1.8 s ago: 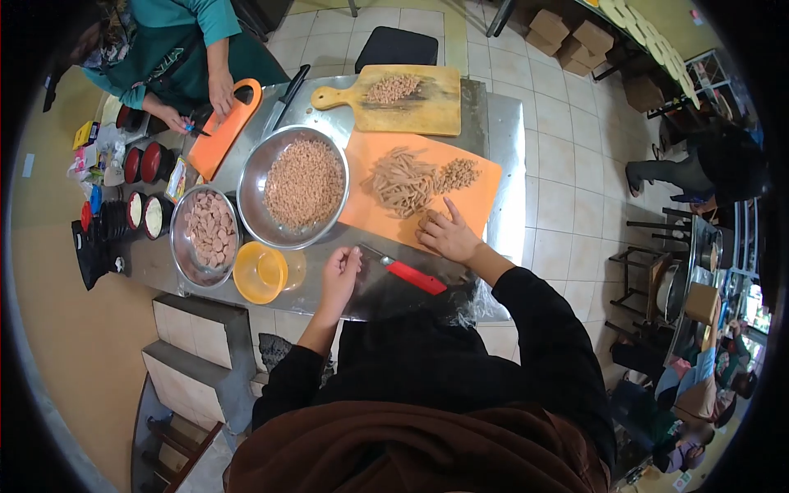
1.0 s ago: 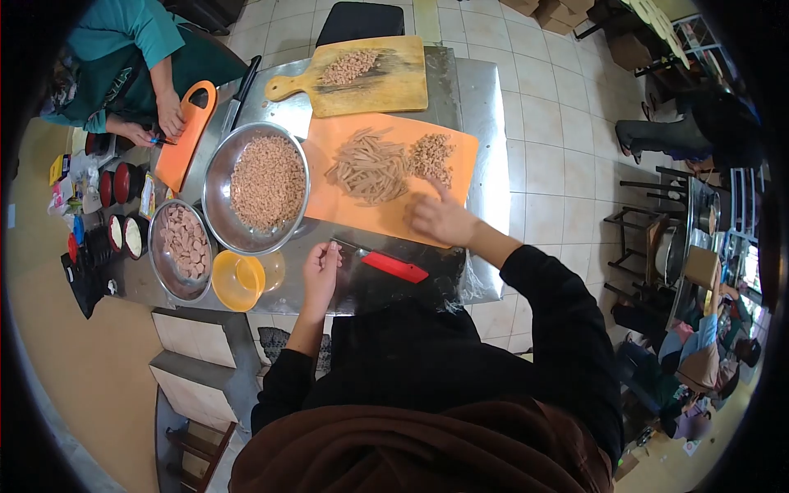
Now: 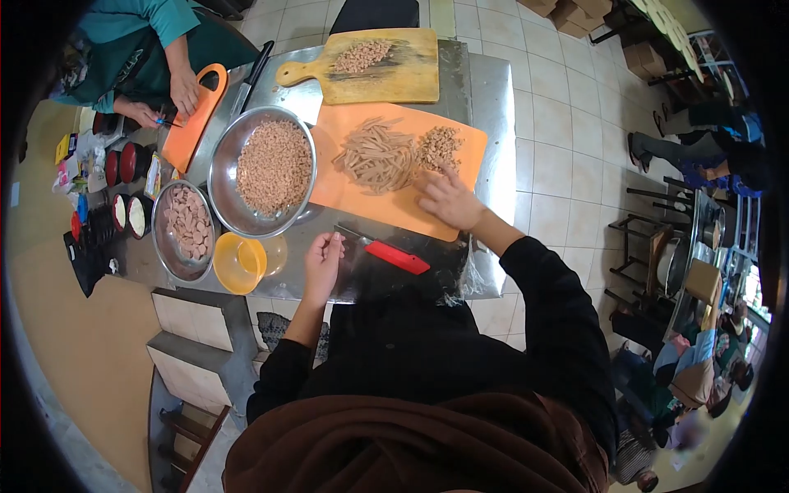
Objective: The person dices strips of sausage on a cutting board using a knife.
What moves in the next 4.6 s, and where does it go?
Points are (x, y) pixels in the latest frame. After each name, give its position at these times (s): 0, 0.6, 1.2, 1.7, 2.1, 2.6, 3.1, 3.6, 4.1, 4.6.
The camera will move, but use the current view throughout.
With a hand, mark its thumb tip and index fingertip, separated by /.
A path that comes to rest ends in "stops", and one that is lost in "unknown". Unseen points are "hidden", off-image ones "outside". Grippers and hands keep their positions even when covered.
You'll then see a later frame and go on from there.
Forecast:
red folding knife: (387, 253) (373, 248) (380, 211) (365, 200) (337, 194) (337, 180) (331, 182) (312, 171) (320, 161) (324, 107)
left hand: (336, 235)/(342, 238) (307, 245)/(316, 264) (270, 249)/(280, 265) (264, 253)/(272, 269) (312, 220)/(337, 235) (317, 202)/(338, 220) (312, 190)/(333, 217) (289, 177)/(330, 188) (280, 167)/(328, 172) (225, 196)/(251, 181)
right hand: (431, 206)/(421, 200) (378, 261)/(380, 238) (378, 201)/(373, 214) (365, 181)/(355, 195) (348, 183)/(336, 183) (325, 188)/(347, 193) (328, 191)/(353, 183) (300, 224)/(318, 212) (303, 211)/(312, 202) (329, 127)/(346, 126)

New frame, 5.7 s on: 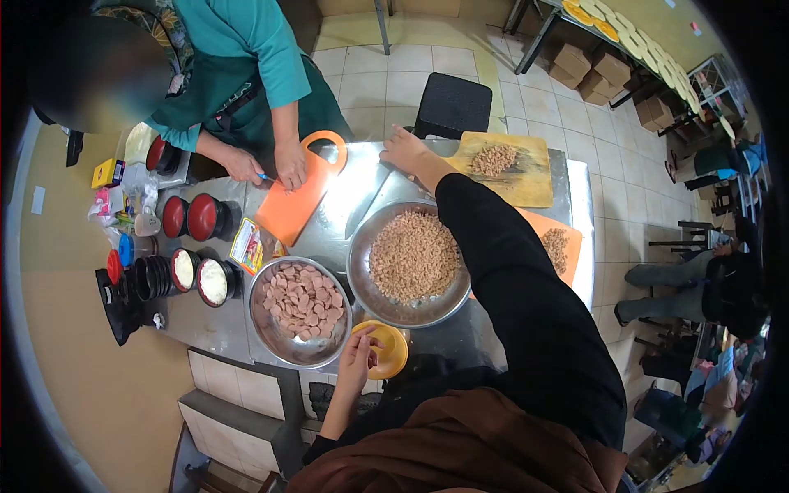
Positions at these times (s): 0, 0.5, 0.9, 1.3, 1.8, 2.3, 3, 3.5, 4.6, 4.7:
long black-handled knife: (375, 187) (478, 159) (581, 291) (556, 304) (562, 306) (561, 320) (553, 327) stops
small bunch of sausage strips: hidden hidden hidden (511, 253) (545, 280) (541, 293) (541, 299) (546, 295) (545, 290) (545, 289)
left hand: (363, 336)/(373, 327) (420, 330)/(431, 326) (522, 271)/(521, 253) (512, 256)/(513, 242) (542, 282)/(539, 272) (537, 309)/(542, 285) (541, 305)/(546, 291) (545, 303)/(546, 292) (541, 298)/(545, 287) (540, 296)/(544, 287)
right hand: (394, 158)/(389, 156) (531, 158)/(526, 146) (576, 310)/(576, 304) (556, 344)/(553, 345) (559, 344)/(556, 346) (554, 362)/(553, 360) (544, 369)/(546, 366) (549, 370)/(551, 366) (549, 358)/(553, 359) (549, 358)/(553, 357)

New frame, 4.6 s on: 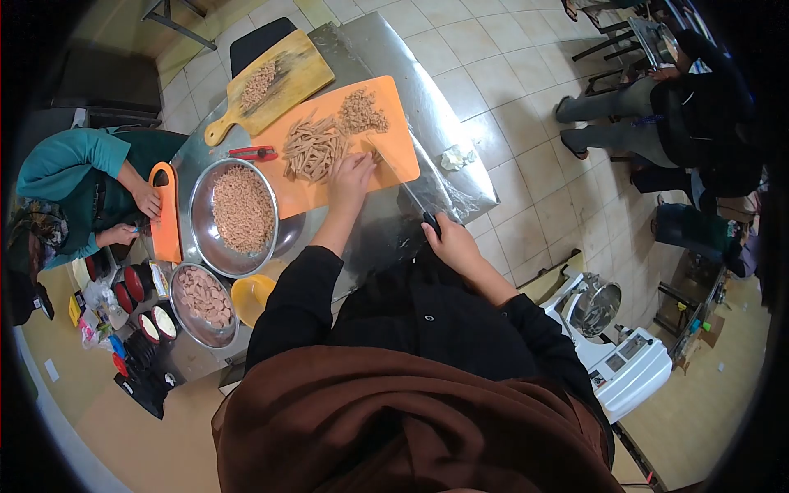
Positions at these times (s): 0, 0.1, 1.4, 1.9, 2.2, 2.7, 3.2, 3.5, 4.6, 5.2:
long black-handled knife: (404, 187) (405, 186) (399, 183) (398, 183) (396, 180) (396, 182) (389, 175) (395, 176) (391, 173) (391, 181)
right hand: (426, 226)/(438, 225) (425, 227)/(437, 222) (424, 227)/(417, 197) (424, 227)/(415, 198) (423, 225)/(414, 196) (422, 227)/(414, 197) (418, 223)/(408, 193) (421, 222)/(413, 193) (417, 215)/(409, 187) (414, 223)/(407, 195)

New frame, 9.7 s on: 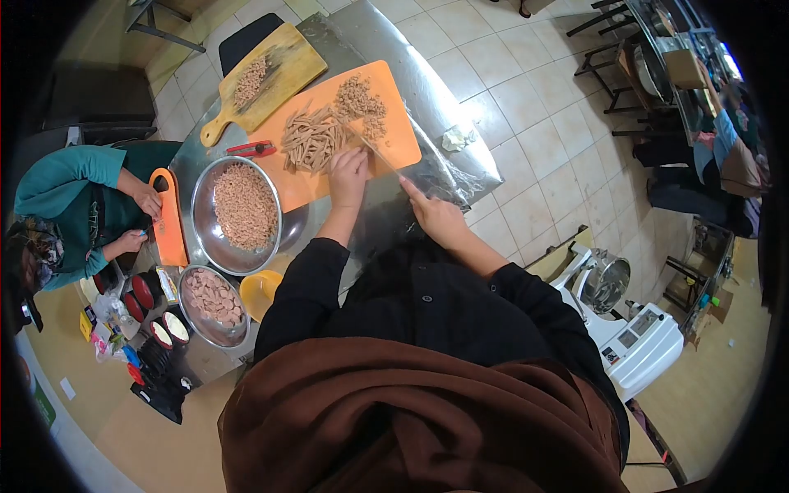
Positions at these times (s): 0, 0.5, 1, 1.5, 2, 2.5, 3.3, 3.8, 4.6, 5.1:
long black-handled knife: (385, 161) (381, 166) (376, 163) (376, 162) (377, 165) (391, 175) (390, 179) (392, 177) (396, 185) (401, 187)
right hand: (414, 206)/(403, 177) (407, 209)/(399, 180) (403, 204)/(394, 177) (401, 200)/(391, 171) (404, 205)/(395, 177) (424, 221)/(416, 192) (419, 223)/(408, 192) (421, 221)/(411, 189) (427, 234)/(417, 202) (433, 232)/(420, 202)

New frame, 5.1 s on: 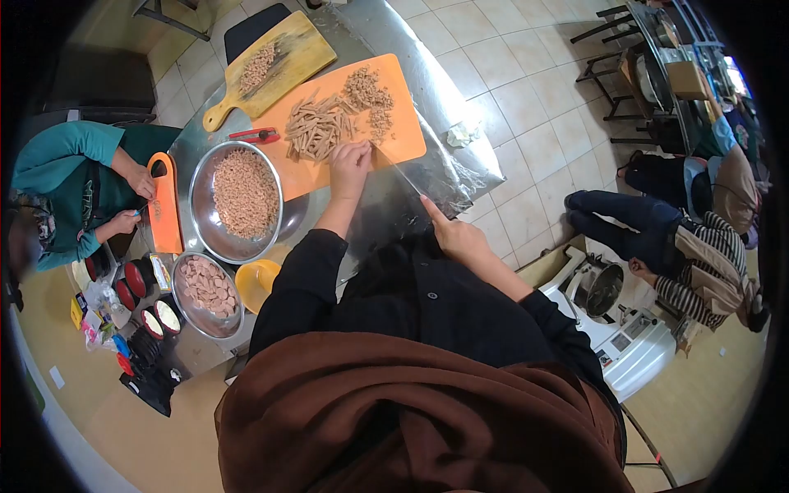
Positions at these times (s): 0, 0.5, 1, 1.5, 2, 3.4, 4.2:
long black-handled knife: (406, 179) (399, 166) (391, 159) stops
right hand: (435, 225)/(424, 194) (425, 207)/(421, 172) (413, 198)/(413, 176) (421, 212)/(405, 177) (416, 211)/(402, 175) stops

